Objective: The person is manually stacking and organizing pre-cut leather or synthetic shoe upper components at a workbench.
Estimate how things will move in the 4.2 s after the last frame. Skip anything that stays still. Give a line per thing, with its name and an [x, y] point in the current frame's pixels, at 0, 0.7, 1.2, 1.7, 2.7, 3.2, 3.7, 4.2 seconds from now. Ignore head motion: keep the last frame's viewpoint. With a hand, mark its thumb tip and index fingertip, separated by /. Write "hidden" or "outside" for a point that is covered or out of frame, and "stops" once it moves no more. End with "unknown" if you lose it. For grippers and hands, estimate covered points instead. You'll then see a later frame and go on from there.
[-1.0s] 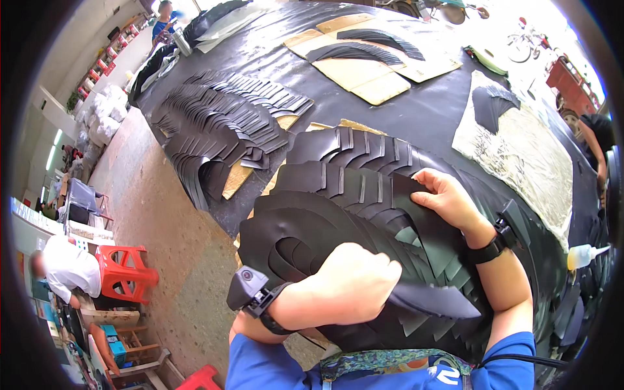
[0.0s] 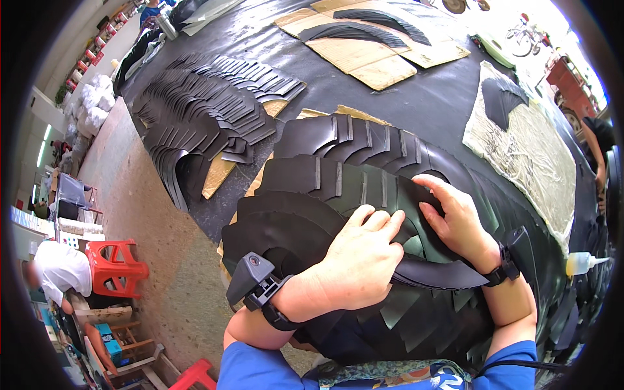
stack of curved black leather pieces: [429, 273] [427, 273] [348, 231] [374, 208] [381, 257] [402, 279] [405, 274] [408, 261]
curved black leather piece: hidden hidden hidden hidden [430, 193] [424, 223] [420, 225] [414, 221]
left hand: [376, 278]/[384, 255] [374, 278]/[382, 254] [340, 243]/[363, 221] [382, 233]/[394, 199] [339, 268]/[376, 251] [359, 276]/[365, 265] [359, 269]/[365, 263] [362, 262]/[369, 253]
right hand: [423, 204]/[418, 180] [419, 206]/[403, 185] [433, 214]/[431, 196] [387, 266]/[407, 231] [440, 186]/[427, 171] [416, 194]/[413, 181] [414, 198]/[412, 184] [416, 204]/[410, 180]

